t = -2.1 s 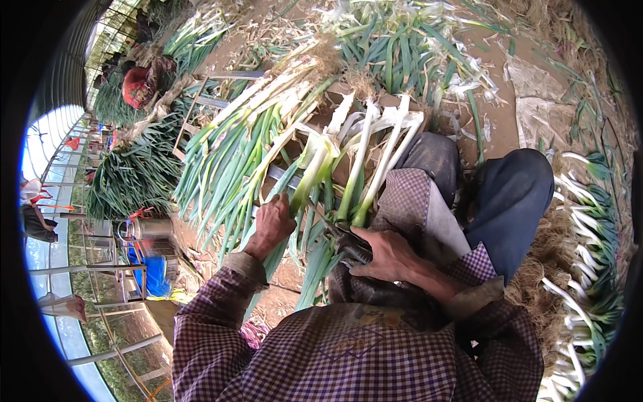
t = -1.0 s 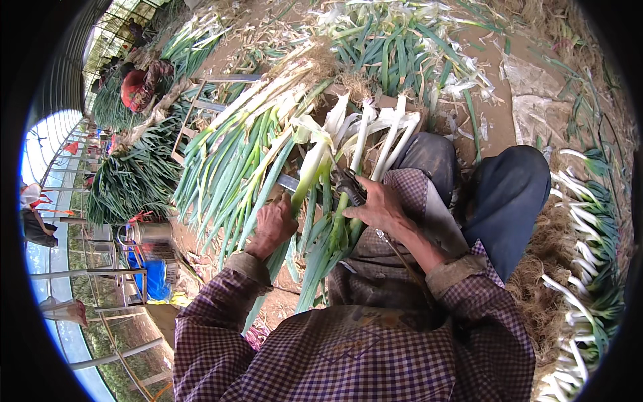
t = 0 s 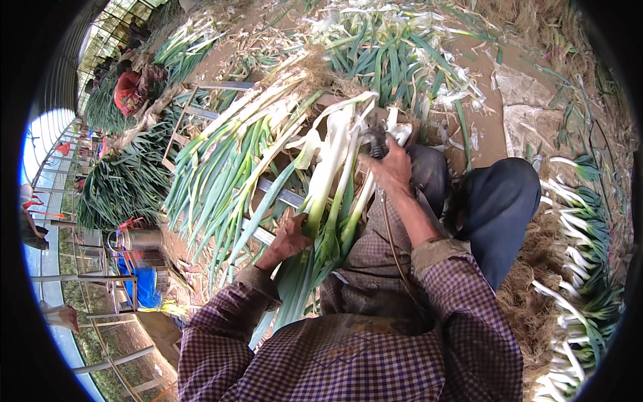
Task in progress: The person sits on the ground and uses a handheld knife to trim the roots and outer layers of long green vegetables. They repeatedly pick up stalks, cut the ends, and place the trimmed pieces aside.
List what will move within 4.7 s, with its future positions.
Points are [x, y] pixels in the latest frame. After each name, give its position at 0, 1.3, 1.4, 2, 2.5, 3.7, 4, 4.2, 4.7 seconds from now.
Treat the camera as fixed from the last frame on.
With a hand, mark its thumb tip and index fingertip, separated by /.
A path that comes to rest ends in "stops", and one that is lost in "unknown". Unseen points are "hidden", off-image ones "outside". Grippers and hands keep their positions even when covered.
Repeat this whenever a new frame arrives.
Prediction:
dark handheld trimming tool with metal tip: [377, 139] [362, 190] [358, 192] [381, 195] [395, 213] [408, 208] [390, 235] [374, 270] hidden
small bunch of white-stemmed leeks: [316, 206] [317, 206] [318, 206] [332, 211] [325, 197] [347, 196] [315, 195] [301, 205] [319, 224]
left hand: [310, 244]/[307, 216] [325, 235]/[314, 217] [326, 235]/[315, 218] [338, 238]/[327, 217] [343, 209]/[331, 198] [355, 210]/[357, 195] [324, 207]/[323, 201] [310, 215]/[309, 207] [324, 261]/[315, 221]
right hand: [363, 157]/[385, 137] [362, 218]/[369, 178] [361, 221]/[367, 180] [380, 226]/[389, 184] [396, 244]/[407, 199] [401, 242]/[419, 198] [387, 268]/[398, 220] [378, 296]/[379, 249] [363, 157]/[372, 103]

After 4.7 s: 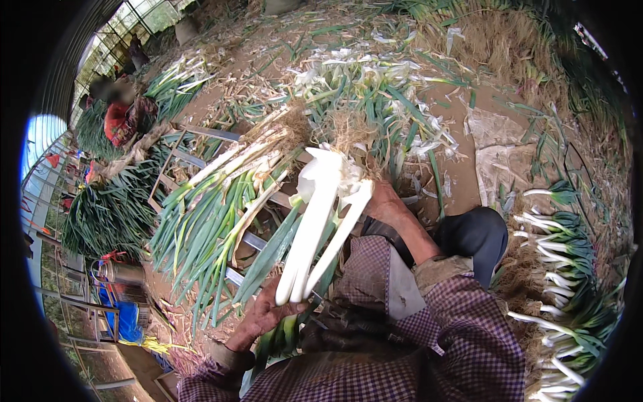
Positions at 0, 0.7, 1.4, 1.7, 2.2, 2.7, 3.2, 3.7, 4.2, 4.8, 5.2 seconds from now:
small bunch of white-stemmed leeks: [299, 276] [329, 295] [324, 302] [320, 315] [318, 323] [267, 294] [281, 302] [305, 298] [309, 299] [306, 306] [287, 299]
clump of leek skins and outer leaves: [327, 181] [332, 203] [331, 207] [339, 198] [356, 195] [370, 207] [346, 48] [353, 105] [353, 105] hidden hidden
left hand: [305, 309]/[296, 274] [327, 335]/[329, 297] [323, 341]/[322, 314] [316, 352]/[315, 330] [307, 363]/[306, 337] [279, 325]/[272, 310] [289, 332]/[279, 312] [302, 336]/[288, 320] [303, 336]/[289, 316] [298, 342]/[291, 323] [288, 336]/[291, 319]
right hand: [339, 216]/[348, 165] [347, 224]/[348, 203] [364, 201]/[363, 188] [373, 198]/[370, 186] [404, 159]/[402, 154] [358, 208]/[347, 202] [287, 167]/[299, 120] [338, 195]/[355, 196] [341, 195]/[354, 196] [404, 139]/[412, 124] [337, 230]/[336, 202]

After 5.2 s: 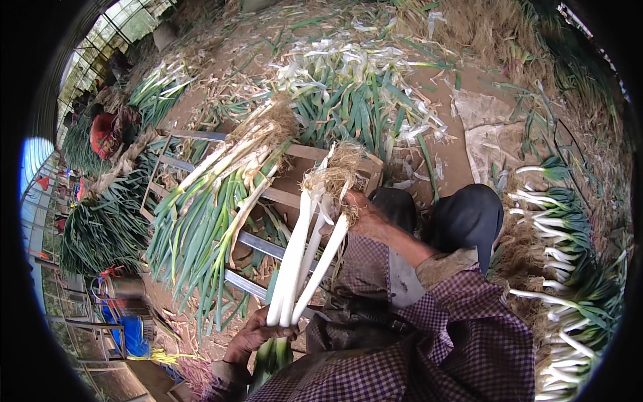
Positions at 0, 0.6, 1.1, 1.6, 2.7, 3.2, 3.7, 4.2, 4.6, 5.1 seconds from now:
small bunch of white-stemmed leeks: [288, 296] [308, 298] [318, 309] [331, 317] [282, 300] [260, 273] [355, 259] [358, 284] [342, 281] [446, 228]
left hand: [293, 334]/[294, 316] [298, 342]/[303, 319] [300, 348]/[303, 328] [311, 352]/[312, 329] [269, 335]/[268, 310] [273, 276]/[296, 261] [308, 265]/[300, 241] [327, 215]/[322, 186] [306, 204]/[306, 190] [321, 182]/[306, 141]
right hand: [331, 221]/[327, 193] [370, 163]/[371, 151] [367, 159]/[358, 156] [380, 153]/[372, 152] [361, 160]/[364, 142] [319, 331]/[296, 262] [348, 300]/[344, 253] [361, 315]/[354, 268] [355, 318]/[349, 281] [418, 275]/[416, 224]

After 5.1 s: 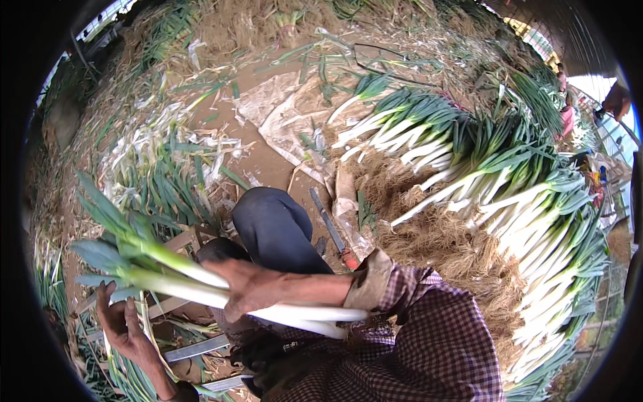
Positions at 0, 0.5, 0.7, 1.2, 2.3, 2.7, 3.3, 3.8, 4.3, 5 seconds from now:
dark handheld trimming tool with metal tip: hidden hidden hidden hidden hidden [226, 343] [213, 350] [211, 350] [213, 349] [204, 334]
small bunch of white-stemmed leeks: [191, 281] [447, 119] [419, 116] [419, 116] [419, 116] hidden hidden hidden hidden hidden
long peeled leek: [452, 188] [452, 188] [452, 188] [449, 181] [468, 168] hidden hidden hidden hidden hidden
bunch of unpeeled leeks: [105, 340] [105, 340] [105, 340] [105, 340] [105, 340] [105, 340] [105, 340] [109, 335] [116, 343] [147, 356]
left hand: [128, 301]/[102, 282] [181, 312]/[165, 296] [198, 325]/[189, 315] [222, 336]/[211, 324] [217, 349]/[212, 347] [187, 330]/[184, 334] [139, 337]/[127, 339] [120, 343]/[110, 342] [135, 350]/[129, 356] [193, 356]/[168, 354]
right hand: [234, 317]/[203, 278] [410, 124]/[423, 121] [371, 161]/[378, 149] [380, 216]/[388, 218] [316, 187]/[325, 159] [247, 367]/[224, 339] [231, 368]/[206, 338] [232, 370]/[210, 343] [229, 367]/[209, 342] [226, 350]/[199, 325]

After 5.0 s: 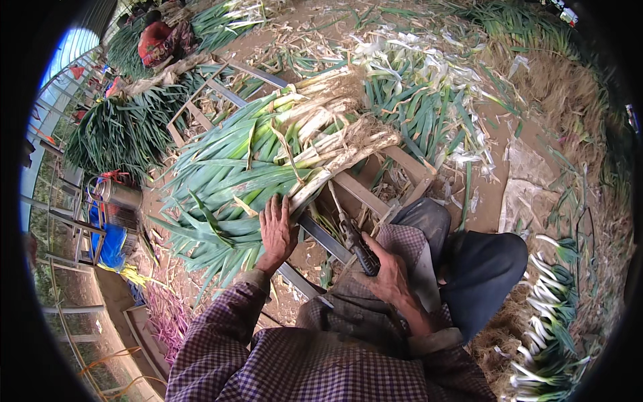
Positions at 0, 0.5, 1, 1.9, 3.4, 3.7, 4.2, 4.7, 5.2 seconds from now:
dark handheld trimming tool with metal tip: [358, 244] [346, 283] [333, 287] [330, 290] [359, 217] [356, 213] [351, 242] [363, 255] [372, 274]
single leek with green leaves: [304, 196] [293, 205] [286, 208] [294, 216] [314, 209] [313, 210] [307, 220] [304, 219] [328, 222]
torn green leek leaf: hidden hidden hidden hidden hidden hidden [317, 245] [317, 240] [362, 95]
left hand: [296, 223]/[284, 196] [260, 243]/[248, 219] [254, 239]/[250, 218] [272, 238]/[270, 229] [289, 248]/[289, 228] [290, 249]/[292, 228] [305, 268]/[298, 240] [305, 271]/[303, 263] [318, 129]/[314, 115]
right hand: [355, 275]/[365, 234] [346, 309]/[348, 272] [335, 307]/[336, 272] [338, 311]/[336, 275] [363, 245]/[368, 223] [358, 237]/[363, 206] [358, 266]/[360, 230] [363, 279]/[371, 244] [370, 294]/[378, 260]

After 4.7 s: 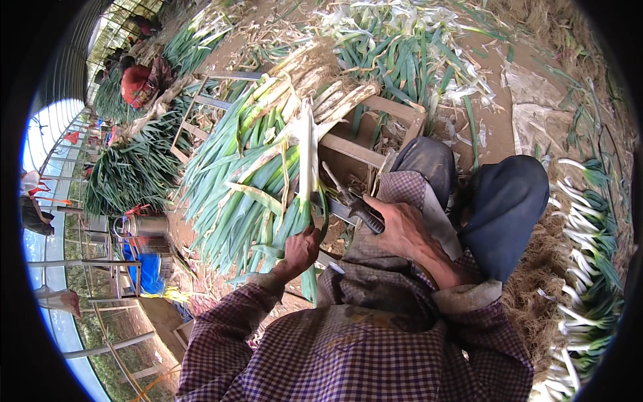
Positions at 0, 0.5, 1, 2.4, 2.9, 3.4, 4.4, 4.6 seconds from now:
dark handheld trimming tool with metal tip: [362, 209] [375, 226] [368, 240] [356, 156] [362, 158] [359, 154] [389, 191] [412, 187]
single leek with green leaves: [305, 191] [317, 184] [313, 190] [323, 180] [328, 176] [328, 180] [382, 69] [361, 160]
torn green leek leaf: [325, 209] [315, 56] [380, 98] [380, 98] [380, 98] [380, 98] hidden hidden
left hand: [320, 242]/[316, 235] [284, 101]/[279, 90] [320, 227]/[302, 213] [335, 219]/[311, 202] [336, 201]/[332, 196] [338, 213]/[328, 194] [372, 98]/[365, 70] [360, 179]/[356, 154]
right hand: [367, 233]/[368, 196] [377, 248]/[379, 211] [377, 264]/[370, 227] [357, 182]/[363, 148] [366, 185]/[369, 148] [363, 181]/[366, 146] [386, 225]/[398, 182] [398, 218]/[415, 178]

